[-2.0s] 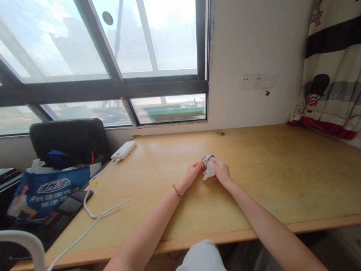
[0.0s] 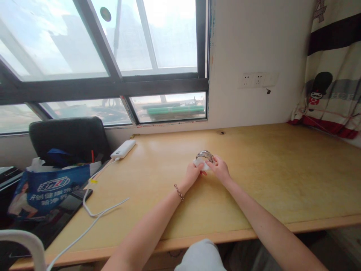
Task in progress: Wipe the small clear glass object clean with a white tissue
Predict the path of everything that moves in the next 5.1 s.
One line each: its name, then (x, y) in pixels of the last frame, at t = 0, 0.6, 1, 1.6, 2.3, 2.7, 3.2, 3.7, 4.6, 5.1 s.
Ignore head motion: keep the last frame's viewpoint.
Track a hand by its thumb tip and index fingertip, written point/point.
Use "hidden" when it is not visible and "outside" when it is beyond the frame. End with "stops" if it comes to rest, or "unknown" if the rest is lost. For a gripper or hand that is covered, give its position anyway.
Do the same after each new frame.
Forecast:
white tissue: (201, 163) (188, 158) (201, 158) (206, 159) (206, 161) (205, 162) (208, 161) (207, 161) (205, 161) (211, 168)
left hand: (205, 164)/(206, 167) (188, 157)/(190, 160) (199, 164)/(203, 156) (212, 175)/(212, 172) (209, 168)/(211, 174) (214, 176)/(207, 175) (211, 174)/(213, 175) (214, 175)/(209, 174) (196, 156)/(207, 160) (198, 157)/(205, 158)
right hand: (207, 161)/(209, 162) (215, 155)/(214, 159) (212, 157)/(211, 160) (212, 157)/(210, 161) (212, 158)/(209, 164) (211, 158)/(211, 166) (212, 157)/(209, 163) (213, 157)/(210, 163) (214, 155)/(212, 157) (212, 156)/(208, 151)

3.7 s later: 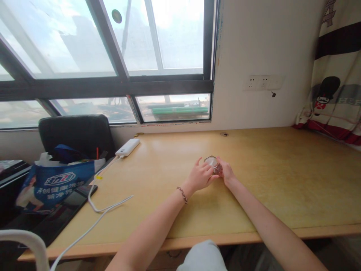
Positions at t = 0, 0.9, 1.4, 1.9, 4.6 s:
small clear faceted glass dish: (213, 165) (211, 159) (208, 158) (211, 162) hidden
white tissue: (211, 162) (208, 161) (215, 169) (211, 162) (211, 155)
left hand: (218, 176)/(213, 175) (200, 157)/(210, 161) (202, 158)/(209, 159) (217, 172)/(209, 158) (220, 176)/(218, 159)
right hand: (217, 158)/(214, 164) (219, 156)/(216, 158) (217, 157)/(213, 152) (219, 158)/(217, 161) unknown

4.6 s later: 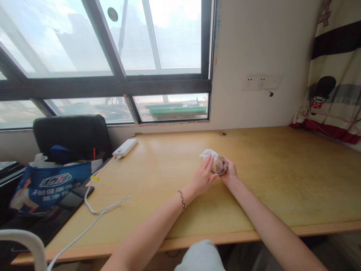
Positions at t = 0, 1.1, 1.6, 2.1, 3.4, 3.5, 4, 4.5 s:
small clear faceted glass dish: hidden (228, 161) (226, 163) (219, 168) (226, 162) (227, 161) (227, 162) (221, 169)
white tissue: (209, 155) (216, 159) (215, 158) (210, 155) (211, 157) (214, 158) (217, 159) (212, 156)
left hand: (218, 175)/(216, 159) (228, 187)/(226, 171) (227, 186)/(224, 166) (219, 174)/(218, 160) (219, 180)/(221, 165) (221, 182)/(223, 167) (222, 186)/(226, 171) (220, 180)/(222, 165)

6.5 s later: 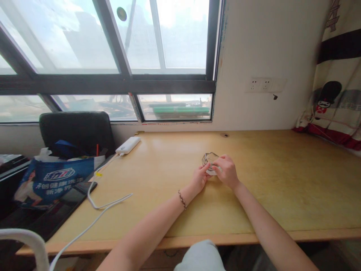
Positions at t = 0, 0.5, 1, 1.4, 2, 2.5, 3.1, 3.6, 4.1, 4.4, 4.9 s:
small clear faceted glass dish: (210, 161) (209, 157) (211, 158) (211, 159) (217, 158) (210, 161) (209, 162) (205, 162) (207, 161) (211, 161) (208, 167)
white tissue: (211, 170) (208, 163) (202, 161) (199, 153) (203, 153) (201, 152) (206, 157) (205, 159) (201, 155) (205, 154) (208, 160)
left hand: (210, 164)/(213, 167) (208, 163)/(209, 160) (208, 163)/(206, 157) (208, 163)/(207, 155) (209, 168)/(215, 160) (203, 166)/(208, 154) (210, 173)/(209, 155) (211, 172)/(203, 155) (212, 171)/(201, 154) (211, 172)/(207, 156) (210, 173)/(207, 160)
right hand: (212, 167)/(213, 167) (212, 166)/(208, 162) (214, 166)/(208, 164) (212, 168)/(208, 165) (216, 165)/(213, 161) (214, 169)/(212, 164) (214, 166)/(216, 165) (212, 170)/(209, 163) (205, 171)/(208, 169) (208, 168)/(216, 167) (209, 175)/(213, 170)

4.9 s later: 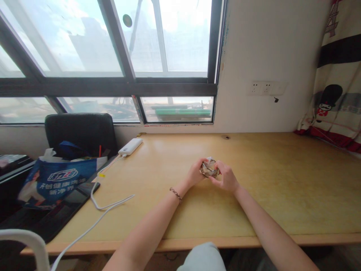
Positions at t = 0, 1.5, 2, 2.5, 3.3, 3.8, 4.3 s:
white tissue: (210, 162) (205, 164) (202, 164) (208, 161) (206, 160) (205, 163) (203, 161)
left hand: (211, 175)/(208, 162) (208, 179)/(208, 160) (203, 177)/(205, 159) (214, 174)/(208, 156) (211, 172)/(207, 156) (208, 173)/(208, 158) (204, 168)/(206, 160)
right hand: (211, 177)/(215, 172) (208, 179)/(213, 172) (208, 178)/(207, 170) (208, 176)/(212, 171) (211, 174)/(210, 171) (212, 177)/(210, 172) (212, 174)/(211, 169)

